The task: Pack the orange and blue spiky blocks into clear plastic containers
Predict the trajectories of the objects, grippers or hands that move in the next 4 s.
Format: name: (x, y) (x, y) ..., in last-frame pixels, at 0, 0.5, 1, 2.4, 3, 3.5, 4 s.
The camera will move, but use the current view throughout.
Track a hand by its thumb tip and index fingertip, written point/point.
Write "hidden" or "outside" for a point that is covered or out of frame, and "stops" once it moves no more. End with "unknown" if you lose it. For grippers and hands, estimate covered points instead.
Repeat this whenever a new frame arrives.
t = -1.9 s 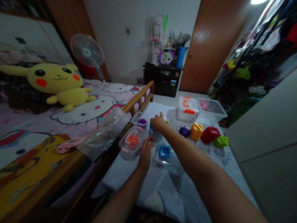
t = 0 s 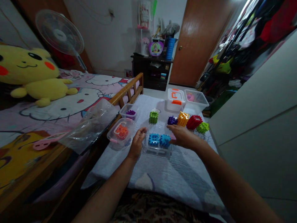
clear plastic lid: hidden (193, 142) (193, 142) (161, 136) (161, 138) (161, 140) (165, 142)
clear rectangular plastic container: (158, 144) (158, 144) (158, 144) (158, 144) (158, 144) (160, 145) (164, 148)
left hand: (144, 133)/(145, 129) (145, 134)/(146, 129) (145, 134)/(146, 129) (147, 134)/(146, 131) (148, 134)/(146, 134) (148, 136)/(145, 138) (152, 141)/(146, 143)
right hand: (171, 141)/(167, 130) (192, 152)/(196, 139) (202, 146)/(200, 142) (174, 129)/(172, 129) (174, 129)/(173, 131) (175, 135)/(177, 139) (178, 135)/(180, 138)

